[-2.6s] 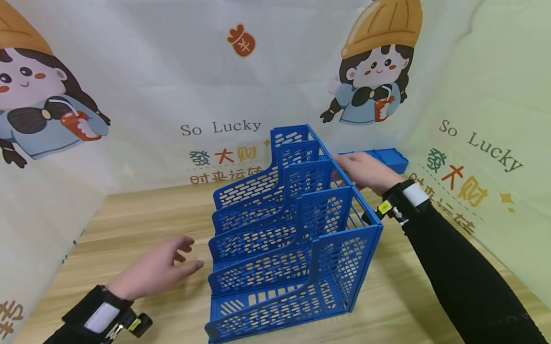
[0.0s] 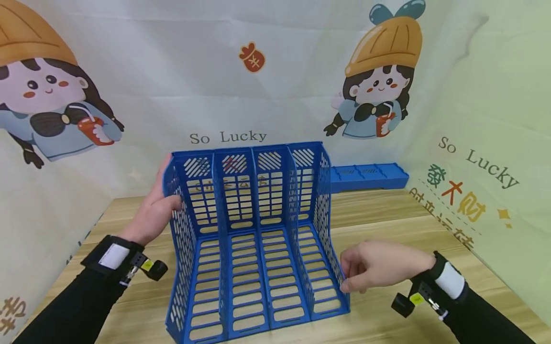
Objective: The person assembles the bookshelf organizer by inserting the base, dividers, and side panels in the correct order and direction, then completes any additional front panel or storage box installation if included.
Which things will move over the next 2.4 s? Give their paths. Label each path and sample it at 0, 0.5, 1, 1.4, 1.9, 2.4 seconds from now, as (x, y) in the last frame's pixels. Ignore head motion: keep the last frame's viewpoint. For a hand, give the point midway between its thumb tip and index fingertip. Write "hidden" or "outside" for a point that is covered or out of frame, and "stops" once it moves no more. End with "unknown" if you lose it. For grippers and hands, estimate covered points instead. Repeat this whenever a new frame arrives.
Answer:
left hand: (179, 173) (180, 151) unknown
right hand: (335, 274) (312, 143) (308, 145) (307, 145) (319, 160) (333, 273)

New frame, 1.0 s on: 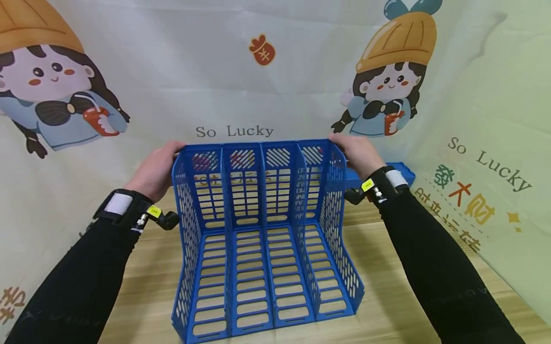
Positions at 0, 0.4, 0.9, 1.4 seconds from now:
right hand: (317, 142) (317, 143) (328, 158) (341, 273)

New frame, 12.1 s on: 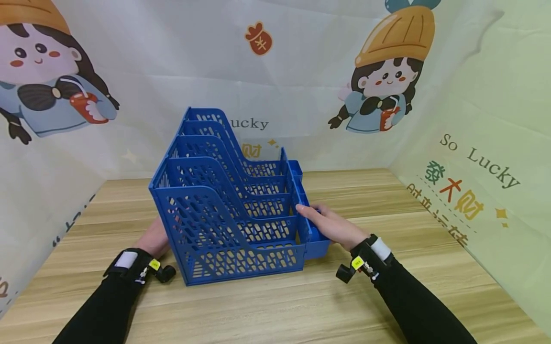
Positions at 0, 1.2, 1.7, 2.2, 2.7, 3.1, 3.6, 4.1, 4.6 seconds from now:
blue slotted file organizer: (228, 208) (229, 208) (230, 209) (230, 208) (230, 208) (230, 208) (231, 208) (232, 207) (255, 198)
blue compartment storage tray: (305, 210) (305, 215) (306, 218) (306, 219) (305, 220) (305, 220) (306, 221) (298, 259) (263, 280)
left hand: (191, 204) (192, 203) (192, 202) (193, 200) (192, 199) (194, 207) (186, 230) (171, 226) (193, 217)
right hand: (296, 204) (284, 190) (283, 193) (283, 194) (282, 197) (283, 198) (283, 198) (288, 234) (290, 239)

